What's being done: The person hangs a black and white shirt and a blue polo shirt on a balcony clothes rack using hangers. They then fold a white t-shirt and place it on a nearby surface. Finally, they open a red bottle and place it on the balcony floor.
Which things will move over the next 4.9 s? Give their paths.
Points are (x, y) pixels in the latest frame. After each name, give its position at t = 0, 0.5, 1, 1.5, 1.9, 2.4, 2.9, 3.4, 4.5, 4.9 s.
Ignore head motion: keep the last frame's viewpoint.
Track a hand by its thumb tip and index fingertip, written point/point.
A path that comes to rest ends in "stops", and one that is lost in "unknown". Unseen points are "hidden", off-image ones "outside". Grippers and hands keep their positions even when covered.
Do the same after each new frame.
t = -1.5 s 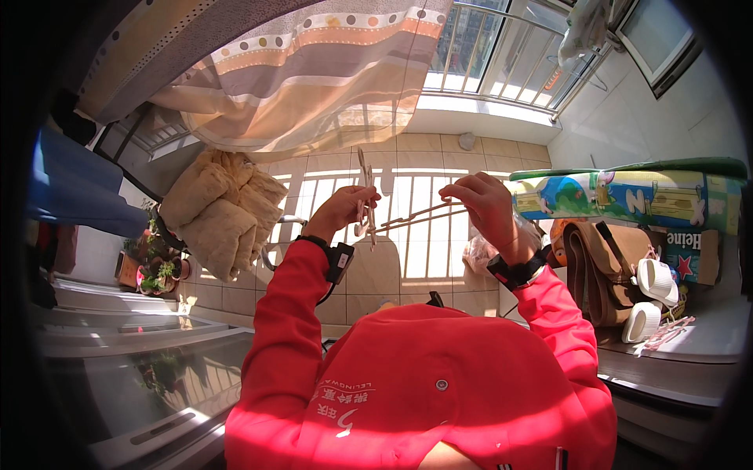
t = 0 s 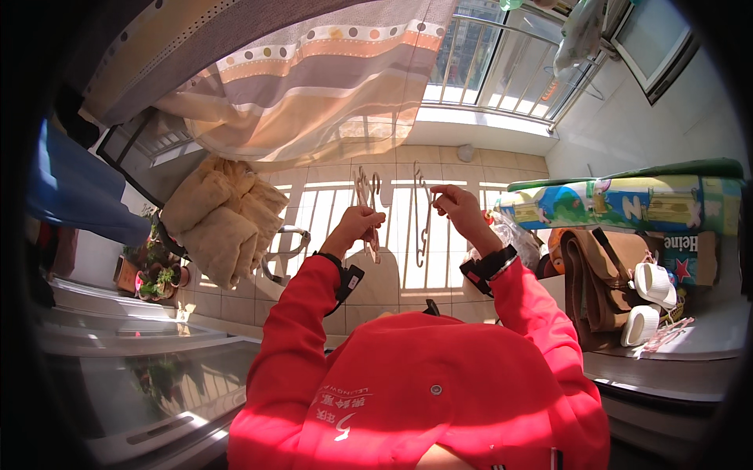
pink plastic hanger: (366, 211) (381, 224) (359, 207) (359, 204) (373, 221) (403, 250) (515, 252) (669, 295) (631, 324) (628, 330)
gray-brown hangers: (421, 215) (394, 221) (430, 239) (409, 252) (400, 241) (407, 260) (508, 248) (638, 318) (623, 323) (620, 327)
left hand: (383, 216)/(379, 224) (394, 235)/(392, 236) (348, 221)/(350, 210) (341, 215)/(350, 210) (350, 234)/(349, 231) (326, 248)/(330, 247) (305, 279)/(307, 283) (319, 273)/(320, 278) (310, 271)/(313, 276) (302, 276)/(306, 280)
right hand: (439, 199)/(432, 191) (399, 203)/(399, 195) (429, 213)/(421, 208) (420, 206)/(414, 212) (396, 218)/(397, 205) (425, 236)/(423, 231) (565, 270)/(562, 261) (690, 339)/(690, 332) (668, 335)/(663, 336) (669, 341)/(661, 342)

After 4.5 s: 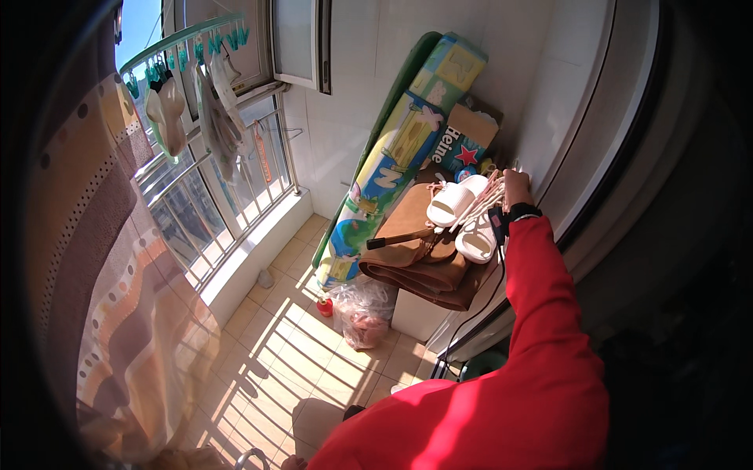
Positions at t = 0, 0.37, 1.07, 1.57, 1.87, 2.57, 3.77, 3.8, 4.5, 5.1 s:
pink plastic hanger: (480, 202) (479, 208) (471, 224) (471, 229) (471, 229) (471, 229) (471, 229) (471, 229) (471, 229) hidden
gray-brown hangers: (476, 209) (473, 215) (465, 230) (462, 234) (462, 234) (462, 234) (462, 234) (462, 234) (462, 234) hidden
left hand: (290, 445)/(296, 445) (293, 454)/(299, 453) (286, 467)/(292, 468) outside outside outside outside outside outside outside
right hand: (507, 170)/(505, 175) (506, 172)/(505, 180) (498, 183)/(504, 182) (407, 326)/(395, 313) (389, 372)/(381, 361) (382, 388)/(379, 383) (385, 401)/(380, 394) (384, 402)/(380, 395) (382, 406)/(378, 400) (386, 393)/(382, 388)

